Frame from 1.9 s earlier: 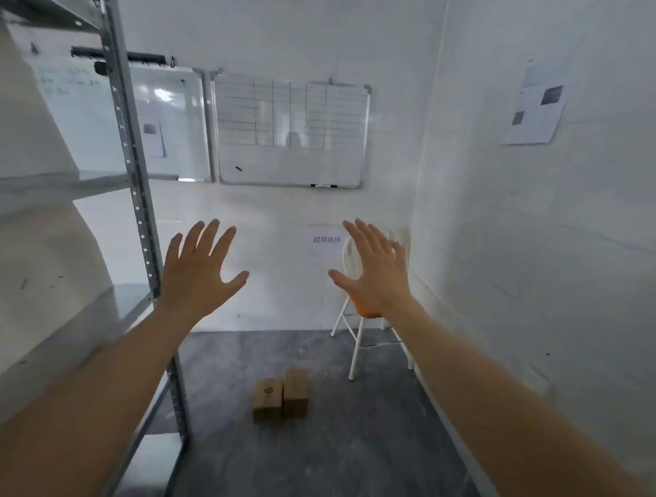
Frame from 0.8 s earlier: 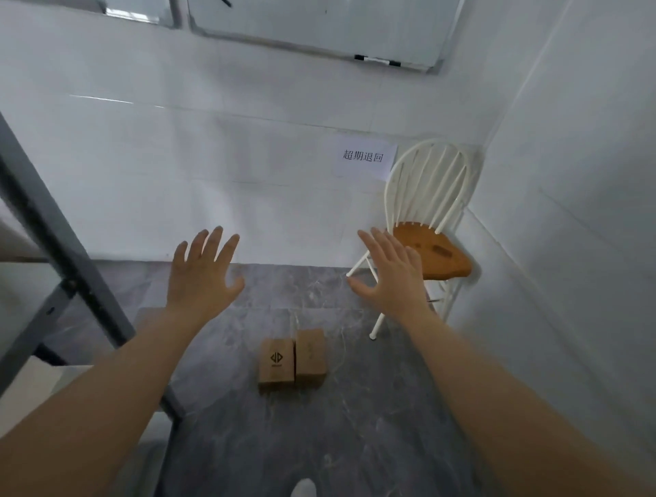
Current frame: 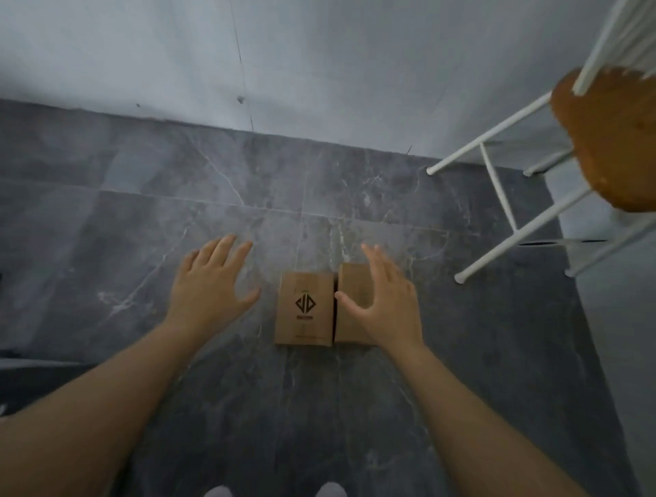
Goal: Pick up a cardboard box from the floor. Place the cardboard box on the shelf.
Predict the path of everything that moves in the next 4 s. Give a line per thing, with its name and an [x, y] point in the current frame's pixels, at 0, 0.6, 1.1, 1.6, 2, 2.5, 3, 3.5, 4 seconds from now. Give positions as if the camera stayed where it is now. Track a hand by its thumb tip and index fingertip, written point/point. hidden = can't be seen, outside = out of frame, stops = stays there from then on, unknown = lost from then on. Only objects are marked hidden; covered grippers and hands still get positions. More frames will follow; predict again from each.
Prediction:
left hand: [263, 282]/[247, 239] [299, 295]/[285, 291] [298, 293]/[285, 284] unknown
right hand: [335, 288]/[365, 238] [311, 300]/[337, 282] [314, 297]/[331, 287] unknown

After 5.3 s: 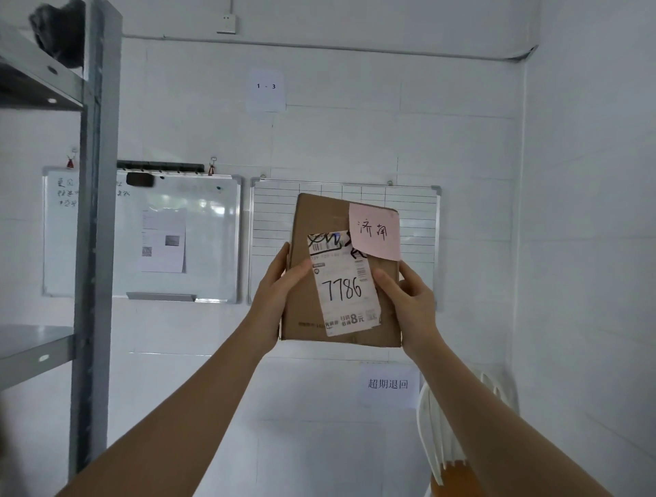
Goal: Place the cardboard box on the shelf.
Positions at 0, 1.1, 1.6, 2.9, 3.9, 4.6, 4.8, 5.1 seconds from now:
cardboard box with black diamond logo and 7786 label: [342, 271] [267, 270] outside hidden hidden hidden hidden hidden
left hand: [312, 261]/[298, 241] [225, 260]/[216, 237] outside unknown
right hand: [371, 268]/[379, 255] [296, 270]/[313, 239] [75, 323]/[104, 265] unknown

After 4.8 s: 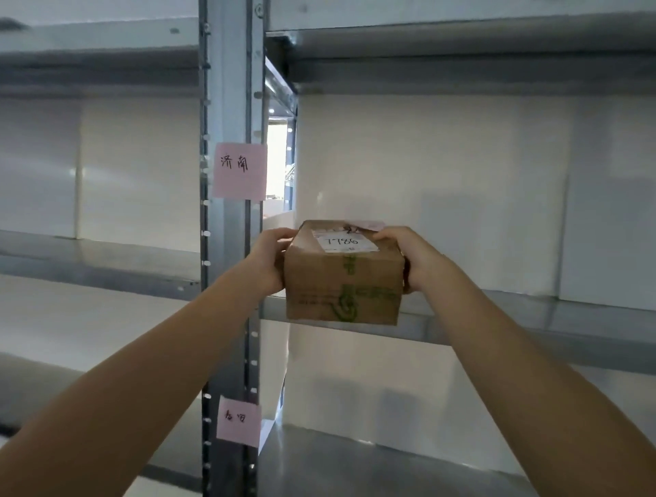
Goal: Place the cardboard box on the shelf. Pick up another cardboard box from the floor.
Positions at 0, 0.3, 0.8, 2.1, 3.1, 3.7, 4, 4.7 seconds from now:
left hand: [301, 237]/[312, 245] [302, 234]/[312, 238] [324, 222]/[333, 238] [501, 274]/[472, 218] outside unknown
right hand: [368, 242]/[367, 252] [376, 234]/[377, 250] [330, 274]/[359, 240] [602, 278]/[632, 226] unknown

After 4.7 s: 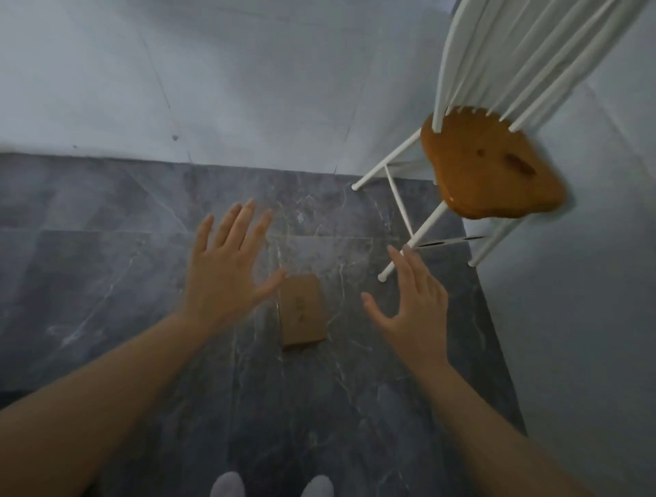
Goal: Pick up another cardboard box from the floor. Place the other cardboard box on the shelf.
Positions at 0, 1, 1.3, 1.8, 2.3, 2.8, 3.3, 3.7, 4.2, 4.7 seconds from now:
oblong cardboard box with green characters and barcode label: [302, 310] [301, 310] [304, 311] [357, 116] hidden hidden hidden hidden hidden hidden
left hand: [285, 267]/[265, 217] [299, 304]/[282, 295] [299, 304]/[283, 289] [346, 64]/outside unknown
right hand: [364, 291]/[389, 247] [303, 308]/[311, 297] [307, 312]/[325, 293] [381, 100]/[456, 34] unknown

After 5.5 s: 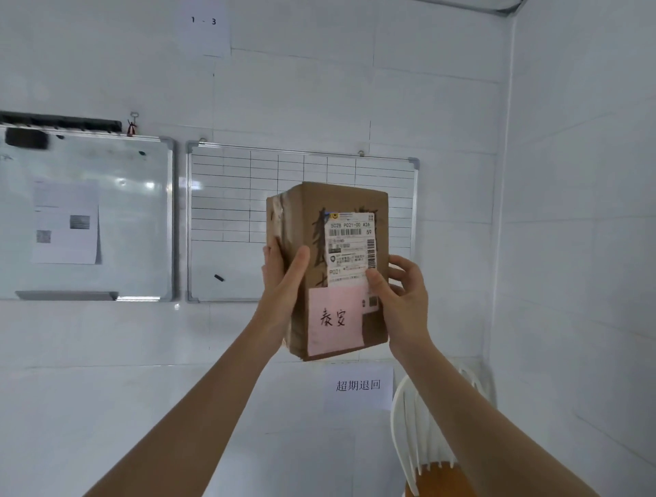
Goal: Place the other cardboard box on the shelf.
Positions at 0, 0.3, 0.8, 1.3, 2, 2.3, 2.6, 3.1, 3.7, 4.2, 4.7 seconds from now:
oblong cardboard box with green characters and barcode label: [331, 270] [333, 275] [312, 266] [211, 334] hidden hidden hidden hidden hidden hidden hidden
left hand: [313, 241]/[284, 228] [298, 250]/[295, 239] [276, 245]/[279, 235] [167, 314]/[146, 298] unknown
right hand: [368, 269]/[383, 260] [355, 259]/[365, 241] [339, 256]/[347, 230] [247, 310]/[240, 277] unknown

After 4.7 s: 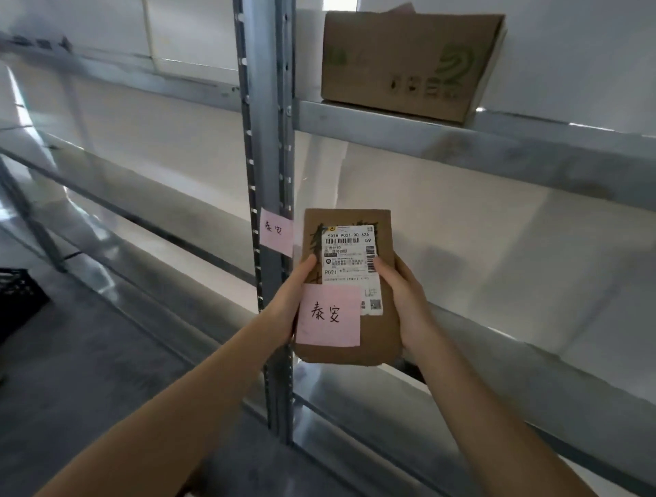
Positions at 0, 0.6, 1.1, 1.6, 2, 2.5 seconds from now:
oblong cardboard box with green characters and barcode label: [347, 286] [356, 298] [358, 284] [379, 274] [377, 275] [359, 278]
left hand: [317, 262]/[335, 277] [329, 261]/[345, 272] [338, 247]/[338, 246] [348, 259]/[347, 236] [349, 264]/[348, 242] [343, 272]/[346, 236]
right hand: [369, 260]/[371, 249] [367, 257]/[364, 268] [304, 314]/[330, 293] [408, 300]/[416, 266] [401, 306]/[415, 269] [371, 312]/[410, 280]

